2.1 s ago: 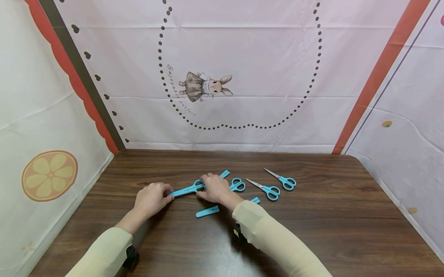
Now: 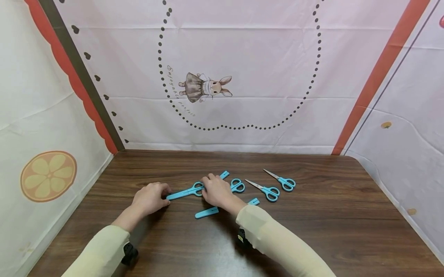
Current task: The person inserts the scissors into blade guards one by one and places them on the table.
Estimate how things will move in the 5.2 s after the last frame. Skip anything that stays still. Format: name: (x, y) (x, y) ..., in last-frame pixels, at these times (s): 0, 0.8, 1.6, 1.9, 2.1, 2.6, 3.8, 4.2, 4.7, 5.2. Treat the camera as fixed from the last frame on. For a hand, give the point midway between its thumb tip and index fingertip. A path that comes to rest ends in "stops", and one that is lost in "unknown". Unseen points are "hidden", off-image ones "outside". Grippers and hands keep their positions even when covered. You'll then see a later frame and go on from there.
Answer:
left hand: (167, 199) (171, 196) (176, 199) (178, 201) (179, 200) (185, 202) (195, 210) (199, 212) (201, 215) (201, 216)
right hand: (198, 186) (203, 188) (214, 187) (219, 187) (222, 186) (227, 185) (231, 186) stops

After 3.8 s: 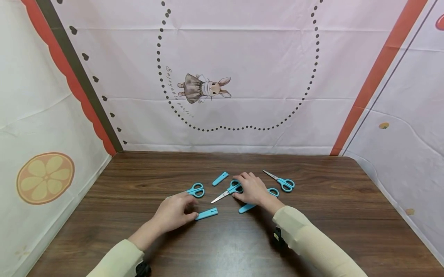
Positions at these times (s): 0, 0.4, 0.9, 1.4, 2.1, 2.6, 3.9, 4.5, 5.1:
blue-handled scissors: (230, 190) (230, 190) (230, 190) (231, 189) (231, 189) (231, 191) (237, 188) (244, 189) (252, 190)
blue blade guard: (207, 213) (207, 213) (207, 213) (207, 213) (207, 213) (206, 213) (204, 203) (208, 198) (212, 195)
left hand: (194, 211) (198, 213) (200, 216) (200, 217) (200, 216) (199, 216) (195, 205) (199, 201) (204, 198)
right hand: (230, 186) (230, 186) (231, 187) (232, 186) (232, 186) (232, 188) (237, 186) (245, 186) (253, 188)

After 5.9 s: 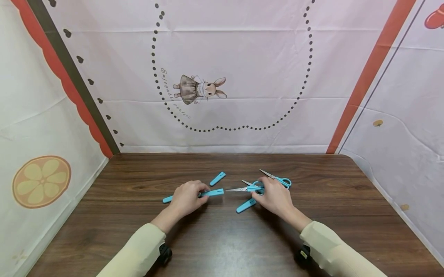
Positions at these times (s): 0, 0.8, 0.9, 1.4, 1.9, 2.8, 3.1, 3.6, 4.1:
right hand: (253, 187) (250, 189) (250, 189) (248, 189) (245, 189) stops

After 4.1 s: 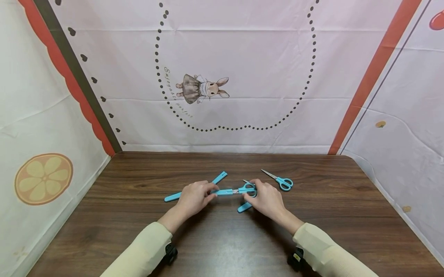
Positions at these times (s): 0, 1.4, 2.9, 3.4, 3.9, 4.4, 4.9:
right hand: (245, 190) (243, 187) (243, 187) (241, 187) (240, 187) (239, 190) (235, 192)

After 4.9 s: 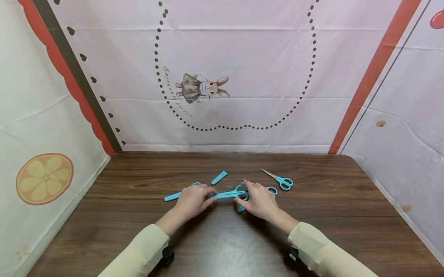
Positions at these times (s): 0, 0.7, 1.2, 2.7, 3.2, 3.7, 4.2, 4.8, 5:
blue-handled scissors: (237, 193) (230, 196) (225, 199) (218, 202) stops
blue blade guard: (223, 195) (216, 198) (210, 201) (201, 205) stops
left hand: (214, 197) (208, 199) (201, 203) (191, 207) stops
right hand: (235, 192) (230, 196) (225, 200) (217, 203) (216, 203) (217, 204) (217, 204) (217, 201) (218, 200)

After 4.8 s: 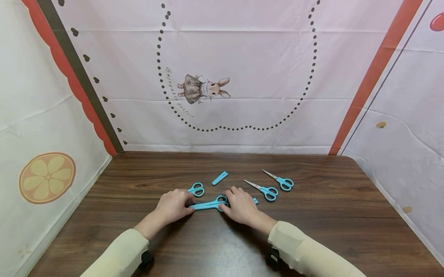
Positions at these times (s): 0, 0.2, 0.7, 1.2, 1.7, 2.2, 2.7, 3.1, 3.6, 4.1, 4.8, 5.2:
left hand: (191, 208) (192, 206) (197, 200) (200, 193) (205, 188) (210, 185) (212, 182) (212, 180) (214, 180) (212, 180) (215, 183) (215, 183)
right hand: (218, 201) (219, 200) (223, 199) (227, 196) (234, 193) (244, 189) (251, 186) (256, 186) (263, 187) (265, 191) stops

